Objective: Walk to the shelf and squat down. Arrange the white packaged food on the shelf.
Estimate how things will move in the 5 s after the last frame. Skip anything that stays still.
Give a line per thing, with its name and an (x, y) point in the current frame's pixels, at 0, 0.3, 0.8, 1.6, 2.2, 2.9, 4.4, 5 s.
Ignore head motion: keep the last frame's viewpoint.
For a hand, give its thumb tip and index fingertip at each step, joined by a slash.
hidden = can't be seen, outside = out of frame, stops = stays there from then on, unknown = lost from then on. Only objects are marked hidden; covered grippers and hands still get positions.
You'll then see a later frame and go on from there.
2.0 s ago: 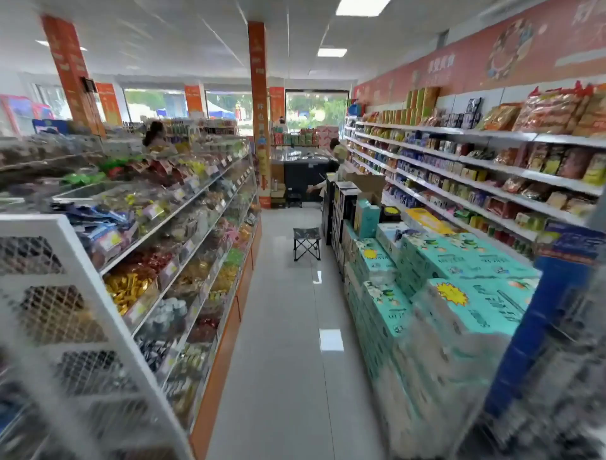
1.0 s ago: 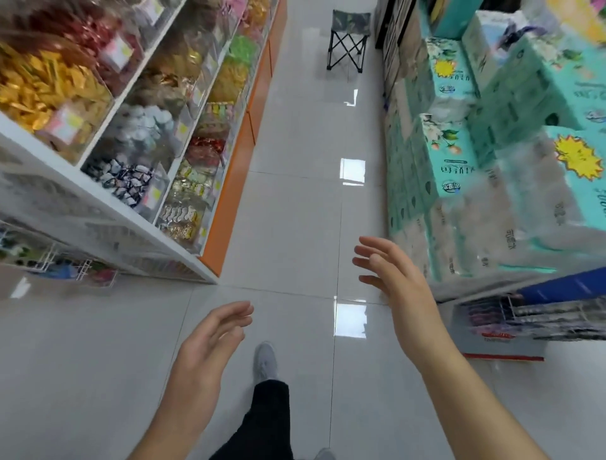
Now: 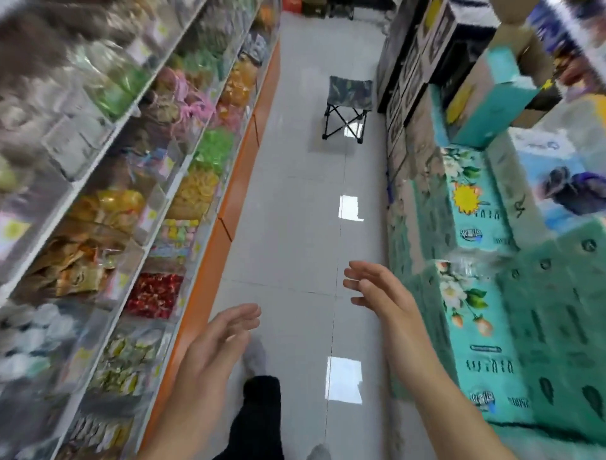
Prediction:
bunch of white snack packets: hidden hidden hidden hidden (259, 43) (259, 43) (259, 45) (264, 28)
left hand: (248, 330)/(259, 310) (254, 162)/(261, 159) (304, 56)/(307, 53) outside outside outside (260, 45)/(249, 38) (260, 44)/(254, 42)
right hand: (363, 284)/(352, 267) (341, 163)/(338, 158) (369, 71)/(364, 74) outside outside outside (263, 50)/(250, 46) (258, 35)/(257, 29)

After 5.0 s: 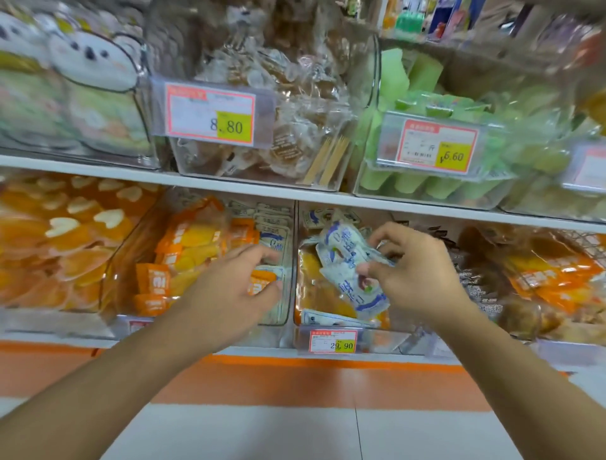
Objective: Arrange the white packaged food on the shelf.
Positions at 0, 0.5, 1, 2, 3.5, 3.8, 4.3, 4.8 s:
bunch of white snack packets: (352, 267) (263, 256) (268, 302) stops
bunch of white snack packets: (363, 252) (363, 252) (333, 253) (314, 252) (203, 237) stops
white snack packet: (336, 321) (336, 321) (336, 321) (336, 321) (336, 321) (324, 316) (273, 228) (258, 231)
left hand: (280, 281)/(283, 254) (197, 249)/(199, 226) (275, 271)/(279, 227) (317, 282)/(307, 208) (289, 301)/(299, 254) (287, 303)/(300, 261) (172, 364)/(201, 263) (194, 268)/(204, 247)
right hand: (356, 266)/(372, 252) (257, 228)/(273, 229) (342, 268)/(337, 203) (360, 246)/(345, 238) (339, 300)/(331, 288) (353, 312)/(362, 316) (293, 221)/(289, 232) (211, 281)/(207, 242)

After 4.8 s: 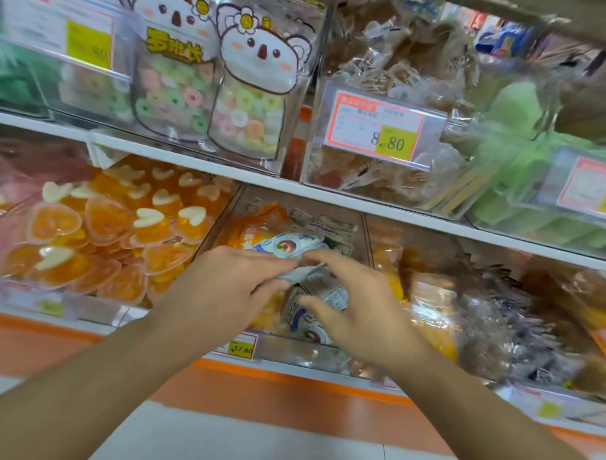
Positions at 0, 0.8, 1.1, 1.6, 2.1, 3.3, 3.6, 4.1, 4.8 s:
bunch of white snack packets: (289, 247) (275, 237) (272, 232) (265, 242) stops
white snack packet: (347, 250) (323, 251) (327, 255) stops
orange dried mango packet: (258, 292) (258, 292) (258, 292) (244, 300) (384, 291) hidden hidden (413, 341) hidden
orange dried mango packet: (263, 263) (263, 263) (263, 263) (263, 263) hidden (249, 269) (250, 268) (430, 291) (409, 312)
left hand: (289, 281)/(298, 260) (269, 266)/(276, 229) (242, 258)/(257, 237) (260, 316)/(258, 292) (387, 304)/(387, 270) (228, 282)/(236, 230) (250, 290)/(259, 239) (300, 300)/(302, 266) (296, 259)/(312, 252)
right hand: (301, 297)/(301, 255) (334, 270)/(331, 254) (307, 300)/(305, 271) (264, 308)/(263, 304) (395, 301)/(395, 279) (270, 287)/(258, 265) (290, 273)/(260, 255) (447, 318)/(439, 284) (394, 321)/(393, 281)

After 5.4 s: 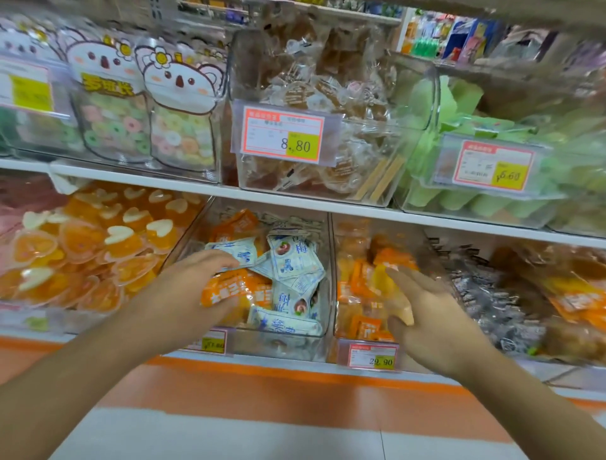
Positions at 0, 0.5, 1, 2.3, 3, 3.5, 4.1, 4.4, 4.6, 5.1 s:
orange dried mango packet: (237, 289) (222, 297) (223, 301) (375, 279) (408, 290) stops
orange dried mango packet: hidden hidden hidden hidden (257, 298) (251, 300) (335, 267) (371, 291) (388, 278) (388, 278)
orange dried mango packet: hidden hidden hidden hidden (234, 245) (234, 245) (234, 245) (234, 245) (224, 244) (222, 242)
left hand: (241, 296)/(244, 259) (187, 286)/(195, 243) (186, 280)/(193, 244) (292, 285)/(287, 263) (274, 276)/(288, 246) (257, 298)/(256, 285) (262, 278)/(263, 243) (227, 276)/(233, 244) (214, 265)/(213, 226) (204, 268)/(203, 237)
right hand: (390, 313)/(384, 268) (222, 310)/(223, 270) (211, 323)/(206, 286) (389, 280)/(397, 265) (276, 303)/(273, 273) (283, 273)/(278, 258) (365, 283)/(334, 254) (355, 309)/(334, 260) (253, 256)/(255, 232) (234, 265)/(237, 244)

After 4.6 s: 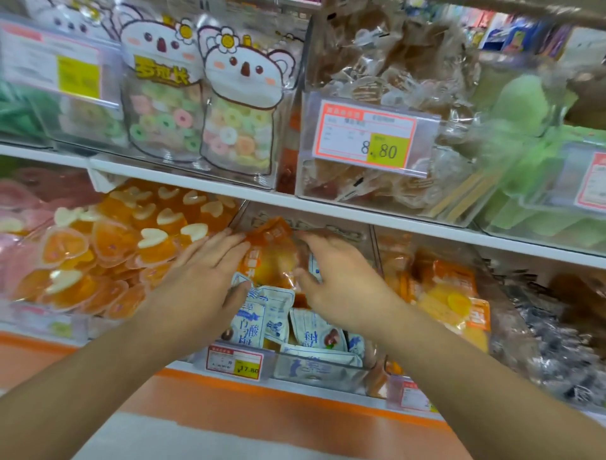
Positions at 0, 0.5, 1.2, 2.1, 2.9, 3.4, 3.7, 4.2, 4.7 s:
orange dried mango packet: (273, 258) (261, 252) (362, 292) (416, 288) hidden hidden hidden hidden hidden
orange dried mango packet: hidden hidden (275, 290) (266, 287) (351, 297) (421, 316) (466, 293) stops
bunch of orange dried mango packets: hidden hidden hidden hidden (295, 267) (295, 267) (295, 267) (303, 274) (305, 289)
left hand: (253, 277)/(253, 234) (243, 280)/(241, 245) (261, 260)/(276, 260) (242, 289)/(242, 243) (347, 313)/(348, 297) (295, 287)/(294, 265) (282, 268)/(284, 245) (310, 285)/(300, 260) (313, 306)/(308, 290)
right hand: (297, 270)/(298, 243) (269, 276)/(273, 253) (416, 306)/(382, 280) (259, 304)/(278, 256) (357, 314)/(351, 281) (436, 344)/(412, 283) (312, 294)/(298, 257) (329, 299)/(316, 268) (329, 300)/(317, 266)

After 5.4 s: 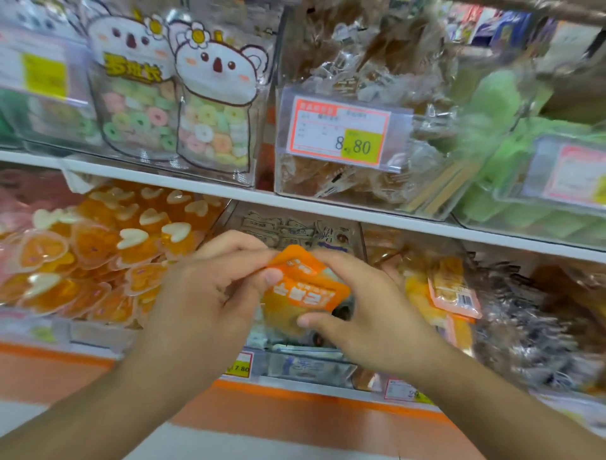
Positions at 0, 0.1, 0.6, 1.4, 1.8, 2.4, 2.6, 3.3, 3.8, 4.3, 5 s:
bunch of orange dried mango packets: (301, 289) (327, 286) (433, 282) (424, 272) (424, 272) (424, 272) (424, 272) (424, 272) hidden hidden hidden
orange dried mango packet: hidden hidden (290, 281) (268, 257) (368, 289) (463, 306) stops
white snack packet: hidden hidden hidden hidden hidden (328, 235) (328, 235) (328, 235) (304, 269) (282, 246) (357, 284)
left hand: (271, 265)/(283, 269) (300, 265)/(310, 266) (278, 268)/(286, 253) (245, 241)/(247, 244) (327, 275)/(327, 264) (323, 301)/(322, 276) (305, 292)/(312, 265) (296, 331)/(289, 316) (308, 271)/(280, 263) (290, 257)/(277, 256) (317, 247)/(328, 247)
right hand: (299, 314)/(296, 265) (325, 313)/(329, 302) (430, 289)/(441, 289) (323, 303)/(315, 260) (373, 303)/(374, 290) (364, 316)/(359, 279) (362, 315)/(355, 280) (357, 312)/(352, 277) (355, 292)/(354, 271) (353, 282)/(350, 254) (357, 279)/(362, 276)

